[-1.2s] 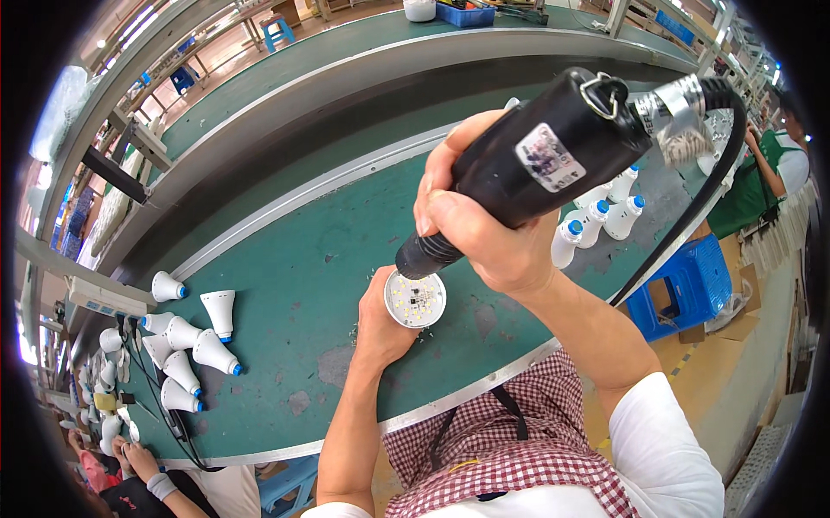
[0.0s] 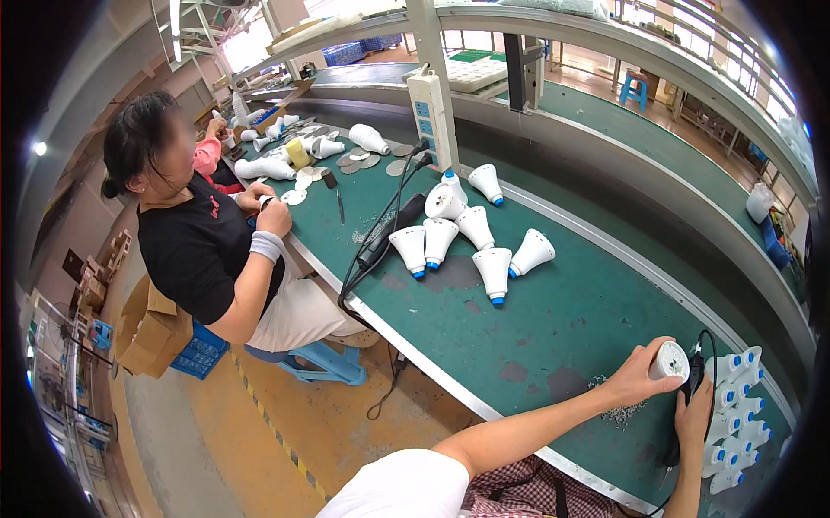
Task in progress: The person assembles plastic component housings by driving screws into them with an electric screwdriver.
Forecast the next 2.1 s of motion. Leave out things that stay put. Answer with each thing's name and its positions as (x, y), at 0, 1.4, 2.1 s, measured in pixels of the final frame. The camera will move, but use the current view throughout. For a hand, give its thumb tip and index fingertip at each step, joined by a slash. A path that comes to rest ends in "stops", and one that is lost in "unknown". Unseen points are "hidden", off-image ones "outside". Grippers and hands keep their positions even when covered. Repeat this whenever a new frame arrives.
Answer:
black electric screwdriver: (687, 395) (683, 432) hidden
white plastic bulb housing with LED board: (669, 363) (652, 382) (658, 366)
left hand: (675, 383)/(667, 340) (658, 370)/(663, 358) (650, 335)/(664, 345)
right hand: (685, 396)/(708, 372) (671, 377)/(664, 373) (688, 365)/(665, 371)

